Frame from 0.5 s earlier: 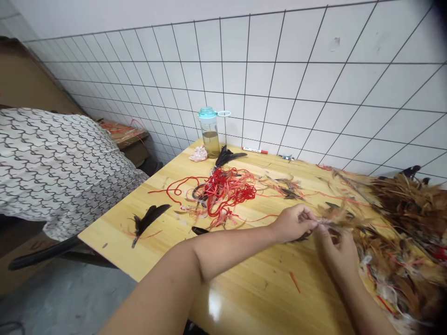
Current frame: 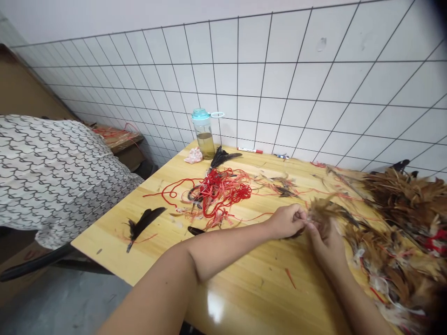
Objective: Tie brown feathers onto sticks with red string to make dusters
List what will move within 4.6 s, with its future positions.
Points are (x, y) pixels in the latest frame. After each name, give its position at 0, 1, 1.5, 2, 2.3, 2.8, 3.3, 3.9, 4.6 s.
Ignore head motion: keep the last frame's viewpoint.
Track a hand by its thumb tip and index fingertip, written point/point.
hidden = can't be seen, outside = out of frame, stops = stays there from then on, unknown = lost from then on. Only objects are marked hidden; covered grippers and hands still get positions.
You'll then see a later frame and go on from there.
small dark feather: (297, 234) (297, 234) (297, 234) (305, 234) (317, 236) (322, 216) (318, 219) (325, 237) (327, 236)
small tuft of brown feathers: (322, 212) (310, 209) (312, 209) (308, 216) (308, 216) (312, 216) (317, 216) (317, 219) (315, 220)
left hand: (310, 225)/(305, 221) (313, 221)/(302, 218) (303, 213)/(300, 215) (297, 241)/(293, 235) (315, 240)/(307, 236) (315, 219)/(306, 218) (304, 216)/(303, 215) (310, 226)/(308, 225) (310, 226)/(308, 229)
right hand: (309, 224)/(311, 220) (308, 225)/(305, 225) (311, 225)/(306, 231) (317, 223)/(316, 221) (312, 226)/(310, 225) (301, 228)/(304, 237) (299, 231)/(298, 232) (299, 231)/(294, 229) (298, 233)/(295, 230)

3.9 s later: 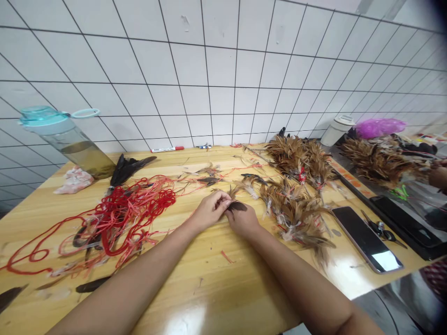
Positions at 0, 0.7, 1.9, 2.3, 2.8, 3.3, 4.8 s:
small dark feather: (237, 206) (237, 205) (237, 207) (241, 204) (245, 200) (243, 200) (229, 172)
small tuft of brown feathers: (234, 193) (234, 194) (231, 197) (224, 189) (226, 188) (222, 191) (214, 182)
left hand: (229, 201)/(230, 201) (230, 202)/(231, 204) (221, 204)/(225, 204) (218, 195)/(220, 197) (212, 189)/(213, 183) (228, 197)/(226, 200) (206, 170)/(205, 168)
right hand: (226, 209)/(225, 209) (226, 211)/(225, 209) (229, 207)/(229, 207) (231, 203)/(230, 198) (233, 200)/(231, 200) (227, 202)/(229, 201) (226, 179)/(224, 186)

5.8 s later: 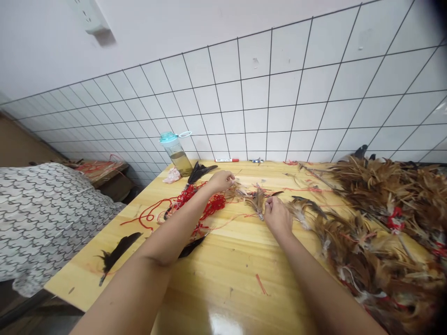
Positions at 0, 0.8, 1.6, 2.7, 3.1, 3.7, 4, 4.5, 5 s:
small dark feather: (275, 195) (271, 194) (266, 194) (270, 195) stops
left hand: (231, 182)/(233, 180) (238, 186)/(240, 184) (259, 187)/(260, 189) (295, 187)/(299, 190) (259, 181)/(262, 183) (289, 177)/(293, 170) (302, 173)/(305, 170) (268, 181)/(271, 181) (239, 198)/(241, 198)
right hand: (268, 204)/(267, 203) (265, 205)/(265, 208) (262, 207)/(261, 208) (256, 215)/(256, 211) (262, 207)/(260, 206) (260, 209)/(258, 206) unknown

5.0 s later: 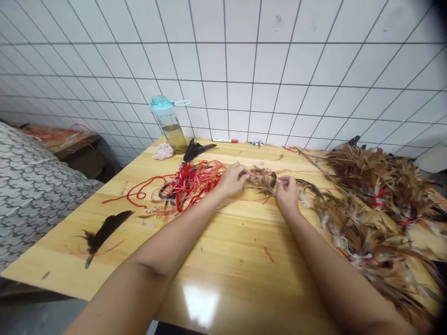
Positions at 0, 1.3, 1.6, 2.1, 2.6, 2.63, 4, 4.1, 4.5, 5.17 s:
tangle of red string: (196, 183) (196, 183) (196, 183) (198, 185) (212, 194) (213, 193) (245, 194) (253, 190) (265, 191) (229, 199)
black scissors: (168, 192) (168, 192) (168, 192) (181, 190) (194, 189) (195, 188) (241, 187) (247, 191) (265, 185) (239, 191)
left hand: (247, 177)/(249, 177) (208, 243)/(213, 243) (173, 224)/(178, 224) (182, 179)/(178, 179) (193, 182)/(199, 179) (188, 182)/(192, 180) (230, 186)/(235, 180) (237, 190)/(241, 186) (256, 201)/(261, 195) (233, 167)/(225, 173)
right hand: (279, 181)/(280, 179) (285, 186)/(283, 183) (282, 188)/(279, 186) (274, 191)/(271, 191) (273, 192)/(270, 192) (273, 192)/(270, 192) (253, 195)/(251, 200) (259, 191)/(255, 197) (280, 181)/(267, 182) (273, 183)/(275, 177)

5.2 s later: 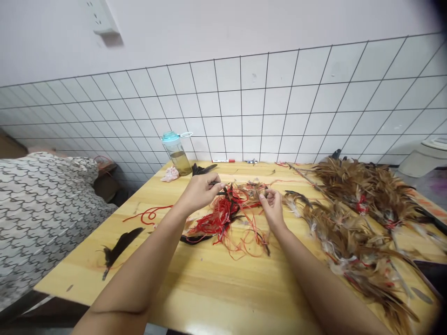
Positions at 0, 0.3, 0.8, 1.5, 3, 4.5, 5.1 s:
tangle of red string: (225, 212) (226, 214) (234, 212) (253, 202) (241, 219) (245, 225) (244, 218)
black scissors: (230, 203) (238, 200) (234, 207) (224, 213) (168, 209) stops
slim brown feather: (263, 242) (263, 242) (263, 242) (263, 242) (263, 242) hidden (255, 226)
left hand: (224, 183)/(218, 189) (231, 180)/(225, 185) (223, 185)/(218, 192) (216, 189)/(213, 196) (154, 204)/(155, 209) (255, 253)/(256, 255) (247, 225)/(244, 223)
right hand: (261, 195)/(264, 190) (248, 203)/(254, 184) (263, 193)/(262, 196) (295, 170)/(299, 175) (270, 199)/(272, 192) (280, 225)/(270, 224) (249, 234)/(249, 228)

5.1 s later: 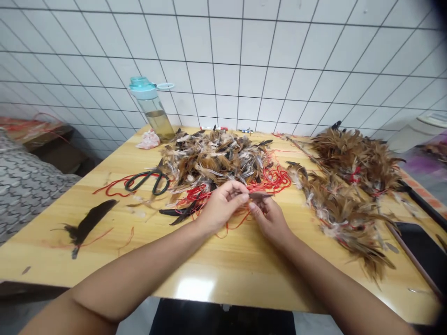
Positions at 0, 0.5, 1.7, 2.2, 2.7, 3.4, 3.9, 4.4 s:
heap of loose mixed feathers: (215, 159) (215, 159) (221, 157) (222, 157) (216, 159) (209, 154) (207, 153) (205, 152)
slim brown feather: (258, 195) (256, 195) (226, 175) (233, 180) (245, 176) (251, 166) (270, 159) (254, 167)
left hand: (249, 195)/(245, 193) (247, 206)/(251, 205) (175, 147)/(180, 145) (174, 161)/(176, 159) (247, 171)/(255, 155) (242, 162)/(249, 151) (232, 158)/(237, 150) (217, 174)/(221, 176)
right hand: (249, 204)/(248, 198) (257, 197)/(252, 199) (231, 183)/(232, 189) (233, 191)/(232, 197) (245, 183)/(241, 190) (249, 179)/(244, 186) (267, 170)/(260, 175) (252, 176)/(249, 183)

